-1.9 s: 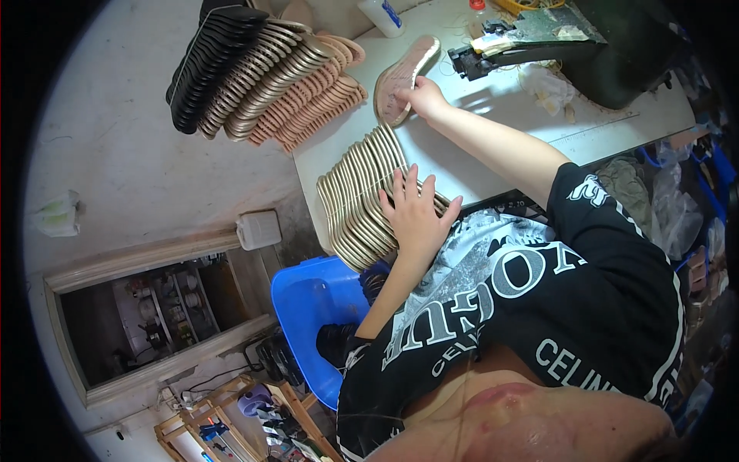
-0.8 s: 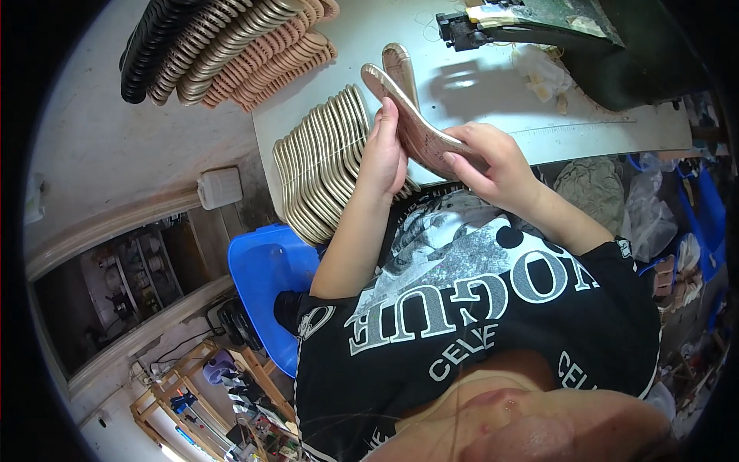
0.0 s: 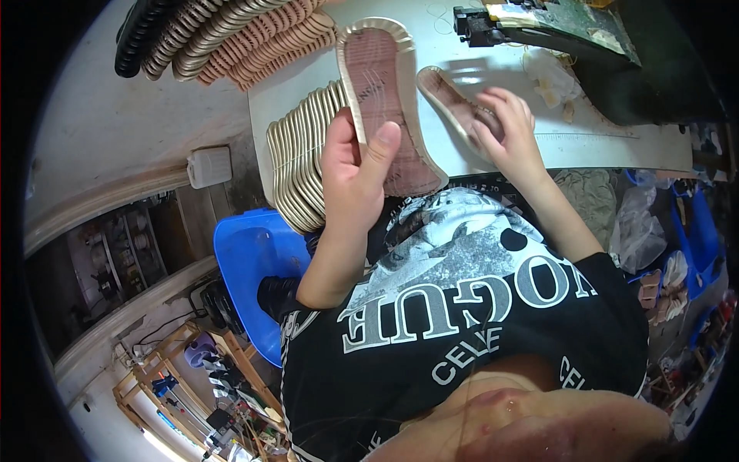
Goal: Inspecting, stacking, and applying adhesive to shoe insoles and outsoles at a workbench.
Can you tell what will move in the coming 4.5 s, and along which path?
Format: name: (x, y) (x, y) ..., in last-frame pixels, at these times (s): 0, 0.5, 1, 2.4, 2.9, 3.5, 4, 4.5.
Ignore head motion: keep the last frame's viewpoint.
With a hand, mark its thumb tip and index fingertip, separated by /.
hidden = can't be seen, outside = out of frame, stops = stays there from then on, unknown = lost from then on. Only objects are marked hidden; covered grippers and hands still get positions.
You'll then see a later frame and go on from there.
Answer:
gold-edged insole with pink underside: (385, 113) (401, 150) (414, 142) (411, 138) (404, 147) (410, 141) (417, 157) (427, 181)
gold-edged insole with pink underside: (460, 111) (437, 80) (437, 80) (437, 80) (437, 80) (463, 119) (424, 141) (432, 147)
left hand: (385, 124)/(381, 100) (429, 163)/(402, 113) (433, 154)/(407, 95) (425, 150)/(412, 107) (410, 125)/(406, 95) (383, 80)/(383, 59) (420, 118)/(415, 63) (450, 148)/(448, 107)
right hand: (481, 117)/(487, 105) (431, 135)/(441, 121) (439, 121)/(447, 116) (434, 110)/(443, 121) (463, 112)/(463, 120) (484, 158)/(484, 145) (465, 192)/(473, 184) (457, 131)/(476, 104)

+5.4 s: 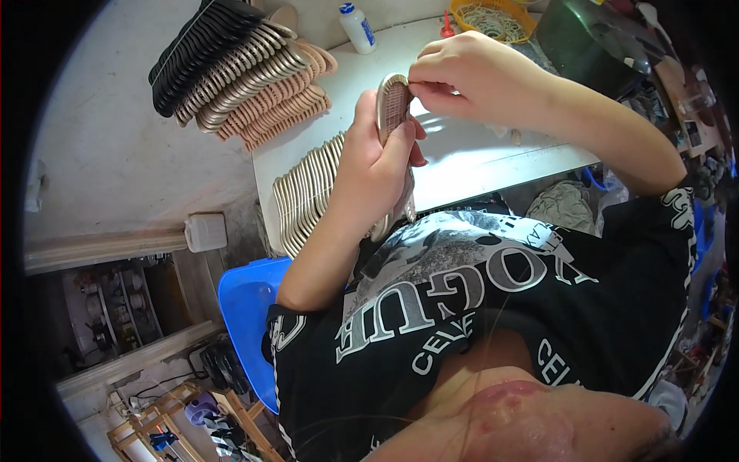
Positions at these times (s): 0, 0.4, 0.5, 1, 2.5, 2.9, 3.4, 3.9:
gold-edged insole with pink underside: (395, 121) (421, 112) (429, 104) (435, 128) (453, 74) (439, 74) (400, 100) (401, 99)
left hand: (407, 122)/(409, 105) (432, 100)/(435, 94) (439, 103)/(439, 94) (439, 103)/(449, 100) (448, 64)/(440, 91) (427, 57)/(421, 82) (352, 76)/(387, 85) (357, 83)/(393, 90)
right hand: (429, 97)/(434, 90) (442, 81)/(453, 98) (443, 90)/(454, 109) (469, 109)/(474, 120) (476, 117)/(458, 129) (452, 121)/(449, 128) (440, 184)/(449, 168) (439, 197)/(447, 174)

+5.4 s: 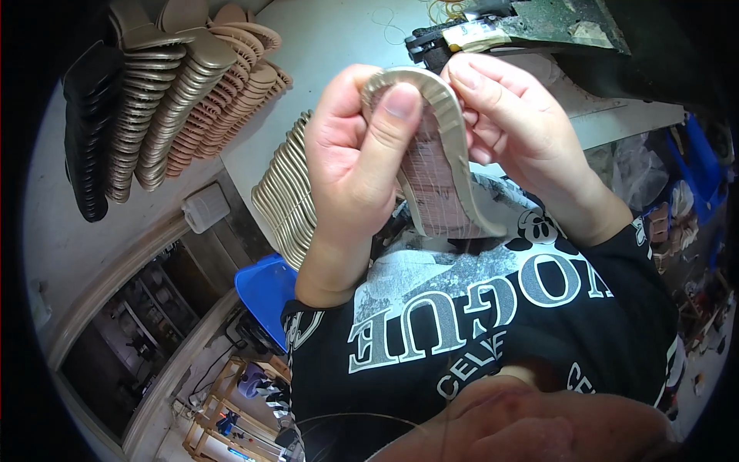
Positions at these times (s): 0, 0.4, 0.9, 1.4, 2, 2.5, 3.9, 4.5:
gold-edged insole with pink underside: (432, 159) (383, 133) (394, 134) (397, 140) (344, 127) (344, 112) (376, 110) (356, 113)
left hand: (409, 101)/(420, 100) (328, 80)/(353, 76) (373, 92)/(398, 77) (320, 112)/(357, 87) (420, 142)/(406, 87) (295, 122)/(338, 82) (335, 79)/(381, 79) (312, 99)/(357, 96)
right hand: (458, 73)/(457, 118) (438, 168)/(433, 158) (434, 148)/(434, 125) (432, 136)/(429, 130) (453, 170)/(415, 139) (435, 171)/(413, 140) (428, 166)/(430, 143) (416, 165)/(414, 143)

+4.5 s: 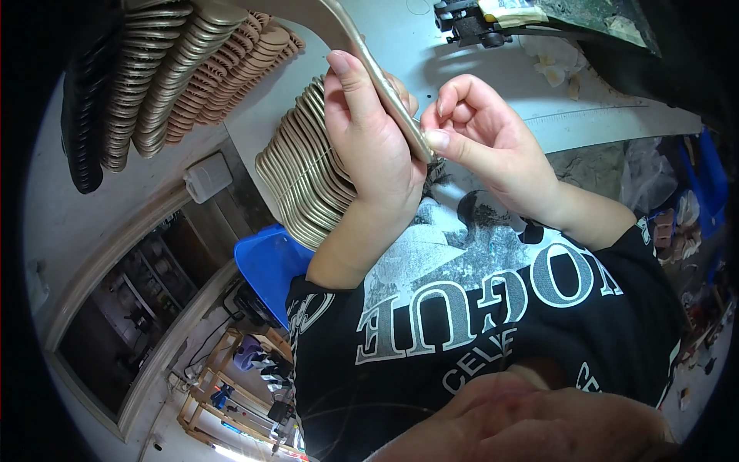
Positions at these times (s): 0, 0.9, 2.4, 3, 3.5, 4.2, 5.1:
gold-edged insole with pink underside: (375, 75) (362, 57) (393, 165) (472, 104) (548, 79) (562, 37) (421, 73)
left hand: (327, 58)/(377, 59) (316, 64)/(359, 54) (413, 123)/(433, 108) (441, 56)/(453, 73) (495, 36)/(499, 65) (497, 14)/(476, 65) (366, 41)/(426, 50)
right hand: (439, 136)/(437, 112) (451, 143)/(459, 97) (485, 70)/(460, 78) (464, 148)/(445, 164) (510, 126)/(486, 141) (567, 92)/(540, 91) (479, 151)/(474, 140)

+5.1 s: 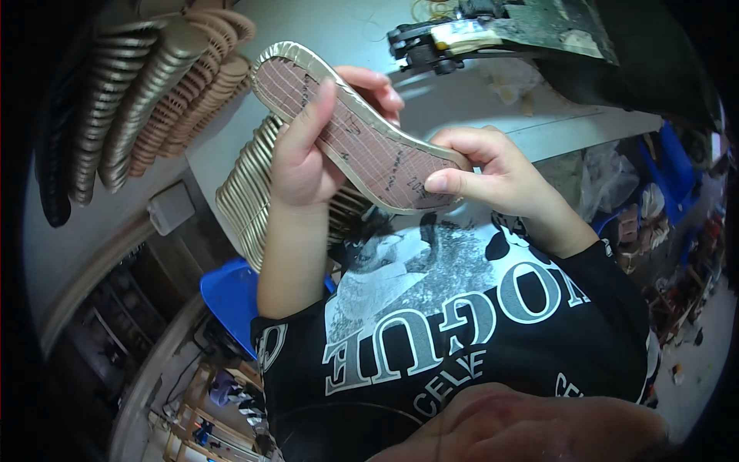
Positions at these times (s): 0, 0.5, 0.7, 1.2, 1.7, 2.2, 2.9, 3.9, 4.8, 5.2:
gold-edged insole with pink underside: (312, 101) (312, 101) (347, 150) (361, 128) (418, 95) (517, 83) (378, 130) (413, 135) (352, 173) (344, 145)
gold-edged insole with pink underside: (360, 136) (391, 98) (444, 113) stops
left hand: (319, 78)/(378, 83) (287, 98)/(261, 96) (320, 108)/(279, 95) (353, 113)/(358, 96) (423, 38)/(417, 65) (480, 51)/(435, 103) (339, 87)/(392, 104) (423, 145)/(385, 73) (361, 111)/(386, 144) (291, 120)/(334, 119)
right hand: (432, 180)/(427, 169) (424, 130)/(430, 107) (387, 160)/(383, 132) (390, 184)/(393, 168) (442, 69)/(412, 108) (511, 70)/(485, 97) (384, 227)/(421, 205) (450, 102)/(446, 103) (371, 240)/(406, 229) (399, 193)/(394, 158)

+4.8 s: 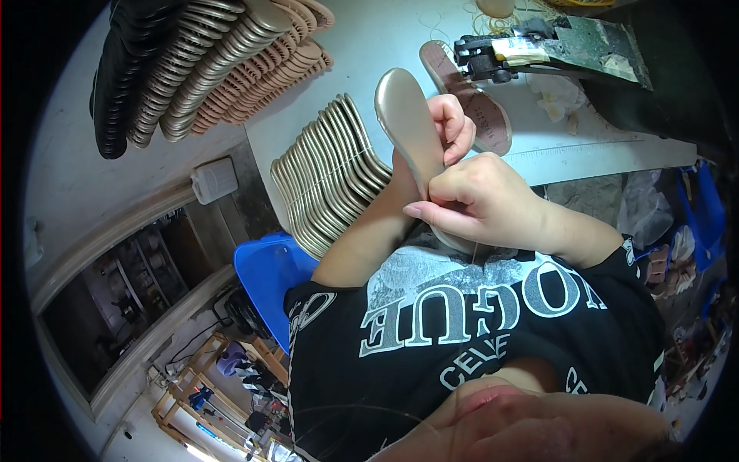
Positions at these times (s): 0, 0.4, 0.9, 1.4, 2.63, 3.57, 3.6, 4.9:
gold-edged insole with pink underside: (420, 150) (409, 132) (438, 109) (401, 117) (452, 116) (429, 149) (427, 147) (403, 132)
gold-edged insole with pink underside: (470, 102) (470, 102) (453, 117) (410, 111) (470, 112) (502, 161) (502, 165) (418, 130)
left hand: (430, 104)/(446, 138) (360, 105)/(399, 111) (422, 92)/(418, 92) (440, 100)/(398, 66) (485, 165)/(470, 86) (414, 94)/(422, 74) (411, 91)/(420, 75) (409, 160)/(416, 116)
right hand: (422, 220)/(453, 217) (451, 186)/(450, 154) (458, 151)/(453, 109) (451, 200)/(435, 163) (457, 130)/(438, 73) (529, 130)/(516, 92) (529, 135)/(516, 99) (461, 232)/(475, 177)

